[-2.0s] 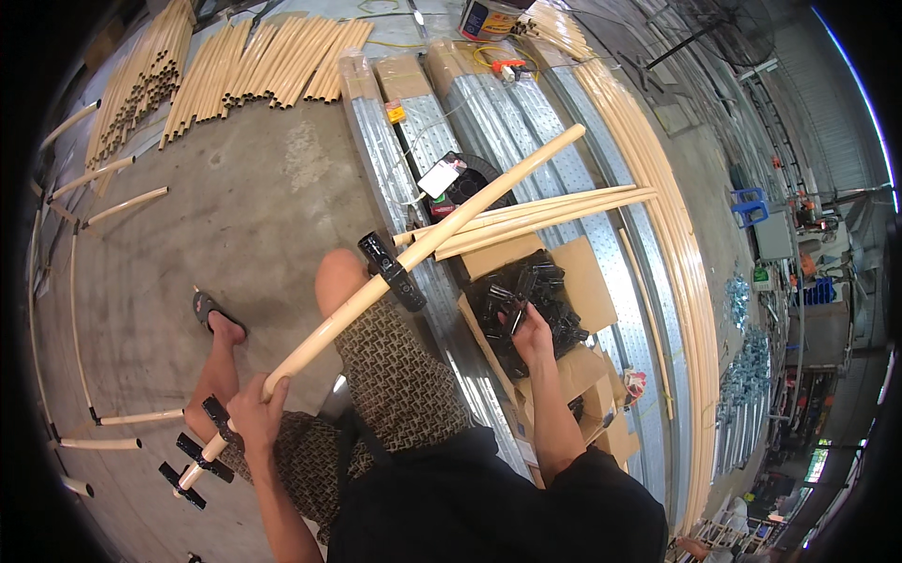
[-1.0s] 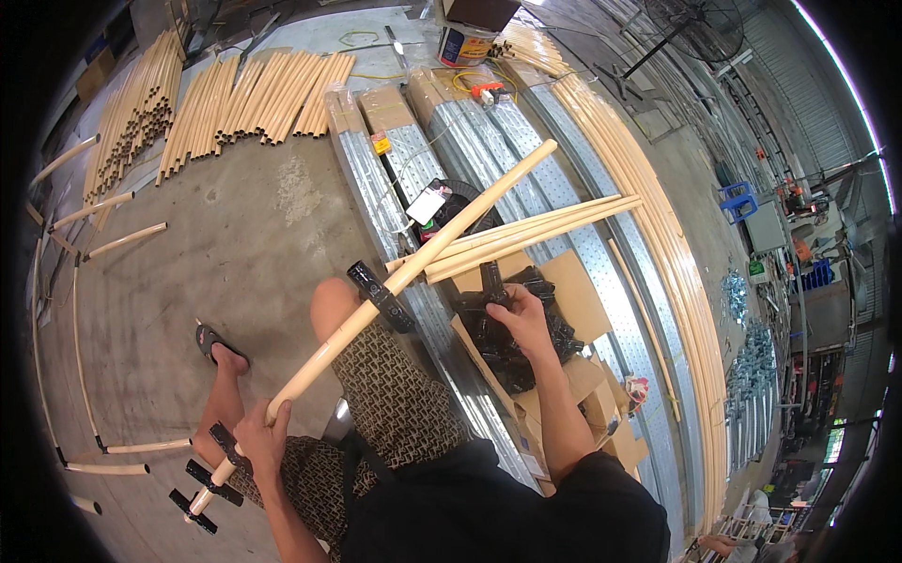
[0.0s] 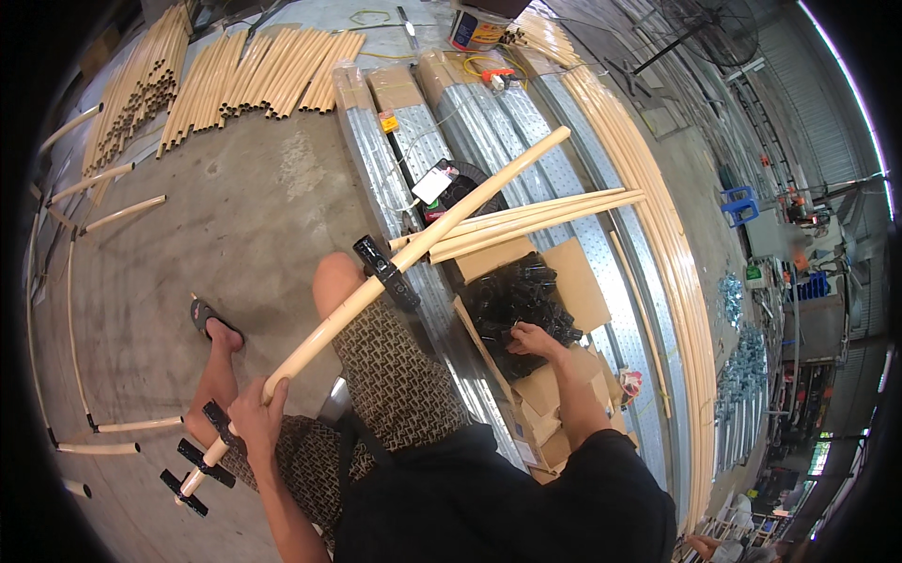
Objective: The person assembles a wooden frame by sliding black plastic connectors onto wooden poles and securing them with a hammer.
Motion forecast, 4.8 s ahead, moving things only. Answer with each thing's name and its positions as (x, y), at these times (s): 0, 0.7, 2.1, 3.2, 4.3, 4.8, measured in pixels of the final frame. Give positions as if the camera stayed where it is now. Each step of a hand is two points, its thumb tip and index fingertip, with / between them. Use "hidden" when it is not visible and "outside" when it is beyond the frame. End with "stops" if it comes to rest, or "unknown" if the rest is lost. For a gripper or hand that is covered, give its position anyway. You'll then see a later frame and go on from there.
black pipe connector: (502, 335) (585, 160) (570, 137) (566, 144) (558, 130) (594, 115)
left hand: (281, 381)/(267, 386) (281, 384)/(264, 392) (283, 393)/(268, 393) (290, 390)/(272, 392) (297, 391)/(276, 398) (291, 384)/(276, 393)
right hand: (510, 332)/(509, 332) (586, 146)/(588, 164) (569, 113)/(573, 134) (553, 136)/(567, 135) (563, 147)/(563, 132) (584, 128)/(583, 119)

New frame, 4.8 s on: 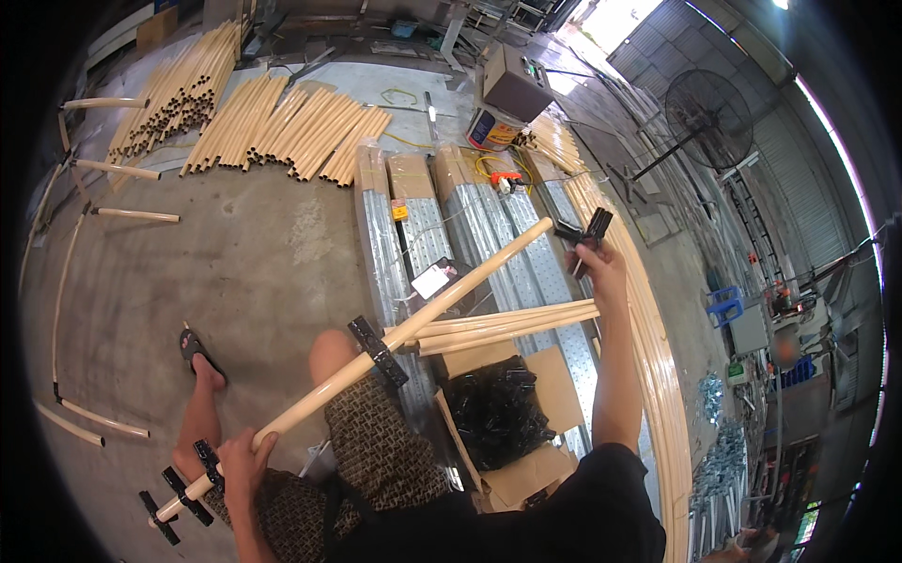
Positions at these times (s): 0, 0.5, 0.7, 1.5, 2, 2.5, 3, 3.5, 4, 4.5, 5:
black pipe connector: (589, 238) (412, 372) (382, 394) (345, 428) (307, 434) (310, 433) (309, 435) (306, 452) (308, 454) (308, 455) (308, 461)
left hand: (275, 437)/(258, 441) (283, 442)/(267, 430) (281, 444)/(264, 428) (327, 480)/(312, 453) (291, 448)/(285, 427) (289, 448)/(289, 430) (269, 432)/(290, 424) (284, 474)/(291, 457) (298, 460)/(299, 457) stops
right hand: (579, 250)/(579, 241) (405, 401)/(401, 357) (383, 423)/(367, 380) (357, 464)/(332, 419) (325, 436)/(306, 432) (330, 434)/(308, 435) (317, 430)/(308, 442) (318, 477)/(309, 456) (323, 477)/(312, 447) stops

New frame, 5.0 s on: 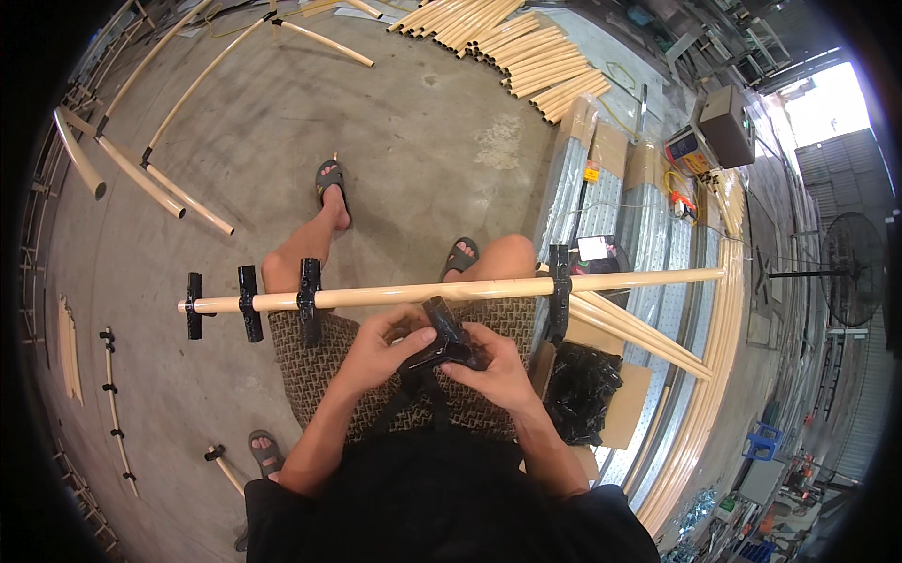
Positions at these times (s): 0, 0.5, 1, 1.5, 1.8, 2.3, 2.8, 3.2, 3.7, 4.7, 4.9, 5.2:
black pipe connector: (443, 341) (446, 331) (436, 331) (437, 325) (438, 326) (507, 335) (692, 342) (704, 307) (706, 283) (712, 282) stops
black pipe connector: (560, 291) (560, 291) (560, 291) (560, 291) (560, 291) (560, 291) (554, 284) (538, 282) (538, 285) (540, 286) (549, 292) (554, 290)
left hand: (433, 333)/(432, 332) (436, 330)/(441, 324) (424, 331)/(432, 325) (426, 327)/(434, 321) (428, 328)/(434, 320) (473, 333)/(477, 319) (362, 255)/(365, 249) (372, 262)/(357, 286) (371, 264)/(358, 286) (377, 270)/(362, 286) (378, 263)/(368, 276) (381, 264)/(371, 284)
right hand: (445, 367)/(448, 329) (468, 319)/(464, 314) (451, 327)/(454, 317) (452, 328)/(459, 317) (451, 329)/(460, 310) (511, 357)/(529, 336) (698, 340)/(695, 344) (714, 305)/(708, 312) (715, 280)/(709, 284) (706, 266)/(708, 272) stops

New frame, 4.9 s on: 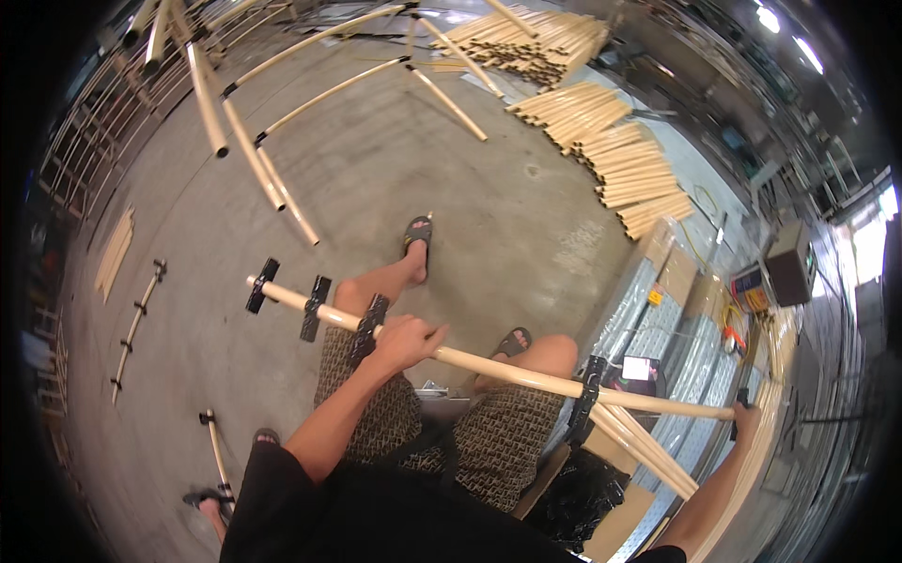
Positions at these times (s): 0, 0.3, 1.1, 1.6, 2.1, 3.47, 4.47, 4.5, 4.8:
long wood-coloured pole with connectors: (500, 370) (507, 370) (512, 366) (516, 362) (493, 333) (324, 288) (314, 266) (313, 270) (309, 286)
black pipe connector: (740, 412) (741, 411) (722, 401) (712, 389) (724, 347) (441, 164) (440, 100) (439, 109) (418, 156)
black pipe connector: (586, 397) (592, 396) (589, 394) (585, 375) (584, 350) (301, 278) (284, 246) (285, 250) (279, 265)
left hand: (447, 329)/(433, 336) (449, 330)/(434, 344) (440, 330)/(427, 340) (394, 360)/(401, 359) (333, 332)/(367, 327) (197, 402)/(205, 380) (199, 346)/(206, 334) (199, 346)/(206, 334) (182, 354)/(198, 333)
right hand: (735, 404)/(743, 409) (738, 401)/(742, 410) (719, 392)/(728, 394) (707, 379)/(722, 384) (722, 339)/(736, 338) (431, 164)/(445, 156) (427, 117)/(459, 97) (427, 125)/(458, 105) (409, 167)/(433, 151)

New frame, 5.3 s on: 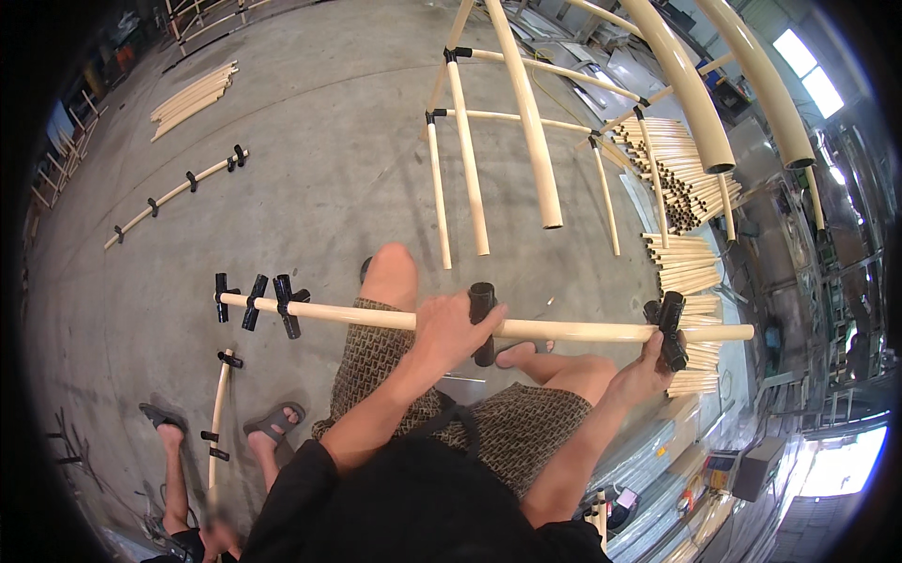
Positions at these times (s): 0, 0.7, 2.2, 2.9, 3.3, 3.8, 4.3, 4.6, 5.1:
long wood-coloured pole with connectors: (458, 327) (438, 324) (361, 290) (358, 306) (354, 306) (351, 301) (323, 292) (320, 289) (320, 297)
black pipe connector: (668, 328) (662, 329) (484, 296) (464, 306) (464, 303) (462, 295) (450, 266) stops
black pipe connector: (483, 322) (420, 315) (347, 282) (333, 299) (334, 301) (334, 296) (340, 287) stops
left hand: (499, 309)/(472, 313) (339, 339)/(337, 329) (223, 282)/(251, 278) (226, 301)/(245, 304) (228, 305)/(248, 309) (224, 299)/(245, 303) (218, 286)/(239, 292) (216, 291)/(240, 293) (221, 300)/(243, 306)
right hand: (657, 335)/(676, 330) (653, 336)/(667, 331) (498, 300)/(486, 296) (474, 307)/(460, 305) (468, 306)/(455, 308) (467, 298)/(449, 307) (398, 283)/(410, 294) (326, 278)/(345, 281) (329, 288)/(339, 289)

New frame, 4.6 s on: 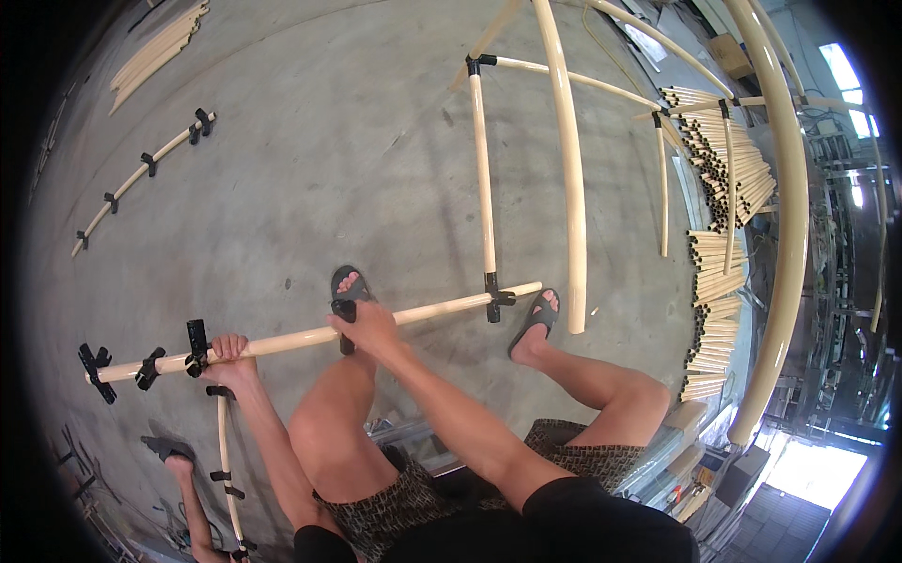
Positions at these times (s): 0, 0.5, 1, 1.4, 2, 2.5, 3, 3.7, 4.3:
long wood-coloured pole with connectors: (321, 335) (322, 335) (315, 339) (313, 336) (316, 351) (358, 359) (513, 320) (622, 301) (661, 335)
black pipe connector: (496, 297) (490, 296) (491, 294) (493, 295) (550, 329) (597, 371) (627, 393) hidden hidden
black pipe connector: (345, 321) (341, 317) (334, 322) (334, 317) (400, 303) (470, 299) (522, 289) (558, 289) (574, 309)
left hand: (187, 358)/(217, 354) (197, 354)/(225, 356) (200, 359)/(220, 365) (181, 356)/(204, 364) (110, 456)/(186, 401) unknown
right hand: (328, 322)/(353, 313) (333, 326)/(345, 322) (325, 332)/(338, 317) (325, 328)/(342, 309) (389, 318)/(396, 292) (466, 321)/(466, 286) (522, 316)/(522, 286) (550, 311)/(542, 302) (564, 332)/(558, 306)

